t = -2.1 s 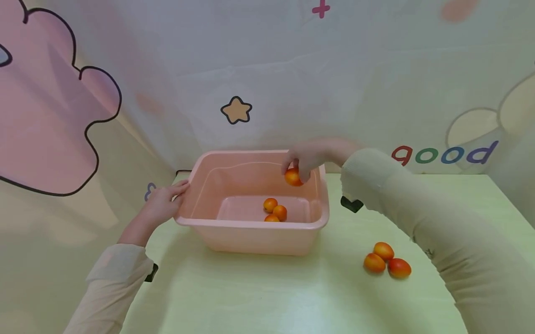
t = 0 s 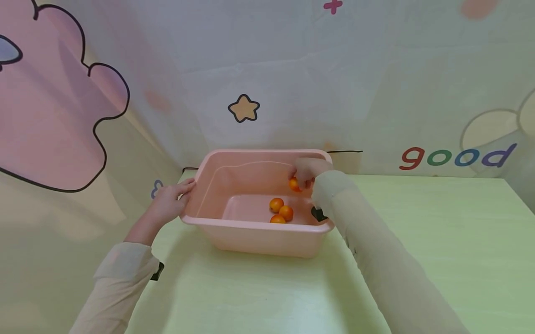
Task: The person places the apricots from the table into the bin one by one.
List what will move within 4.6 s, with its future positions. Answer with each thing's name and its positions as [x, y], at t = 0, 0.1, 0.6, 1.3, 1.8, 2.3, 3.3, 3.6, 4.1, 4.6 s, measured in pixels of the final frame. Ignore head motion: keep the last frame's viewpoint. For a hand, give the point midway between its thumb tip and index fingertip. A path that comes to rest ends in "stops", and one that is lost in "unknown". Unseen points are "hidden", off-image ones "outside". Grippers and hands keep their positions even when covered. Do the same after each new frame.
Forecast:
red-orange apricot: [296, 185] [296, 186] [298, 189] [301, 207] stops
right hand: [296, 183] [294, 182] [294, 182] [293, 172] [321, 170] [356, 201] [378, 255] [377, 261] [372, 267] [371, 263]

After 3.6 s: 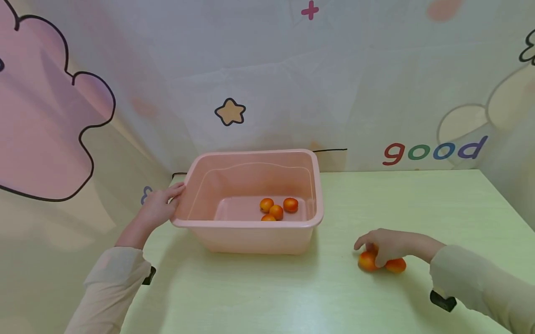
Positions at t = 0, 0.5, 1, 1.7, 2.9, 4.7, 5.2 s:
orange apricot: [368, 262] [363, 262] [361, 260] [349, 223] [309, 180] [257, 192] [255, 199]
right hand: [363, 254] [359, 260] [358, 256] [347, 224] [310, 183] [257, 191] [255, 197]

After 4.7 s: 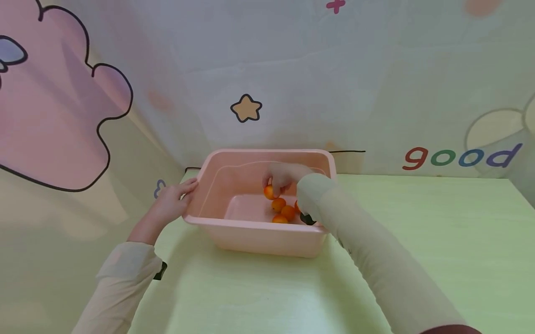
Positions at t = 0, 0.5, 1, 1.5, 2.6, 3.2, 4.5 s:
orange apricot: [271, 192] [269, 199] hidden hidden [232, 220] stops
right hand: [271, 191] [268, 196] [269, 193] [281, 185] [347, 192] [375, 220] [387, 249]

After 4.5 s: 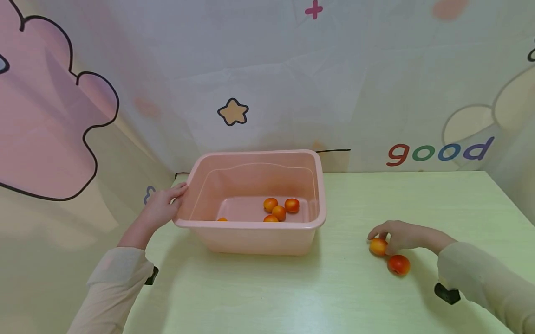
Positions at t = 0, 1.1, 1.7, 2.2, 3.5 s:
yellow-orange apricot: [379, 247] [372, 225] [361, 198] [345, 182] [273, 176]
right hand: [373, 242] [365, 224] [355, 198] [341, 183] [275, 178]

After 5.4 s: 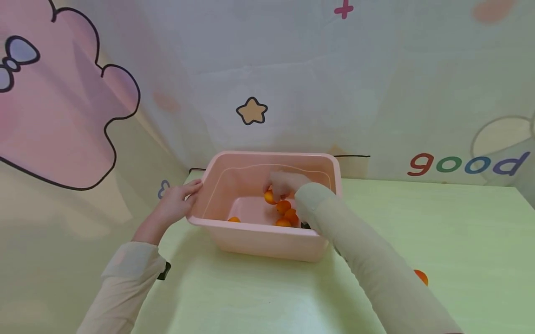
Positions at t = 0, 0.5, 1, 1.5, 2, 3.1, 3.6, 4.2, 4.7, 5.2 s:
yellow-orange apricot: [271, 197] [261, 218] [261, 218] hidden hidden hidden hidden hidden hidden hidden
right hand: [269, 194] [268, 194] [280, 188] [310, 184] [347, 191] [400, 249] [408, 266] [409, 274] [409, 275] [405, 263]

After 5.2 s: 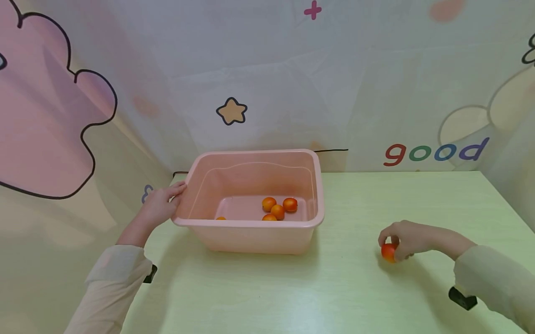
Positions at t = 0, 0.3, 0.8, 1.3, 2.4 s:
red apricot: [390, 252] [384, 240] [374, 216] [357, 196] [305, 174]
right hand: [382, 249] [377, 236] [369, 214] [353, 196] [303, 178]

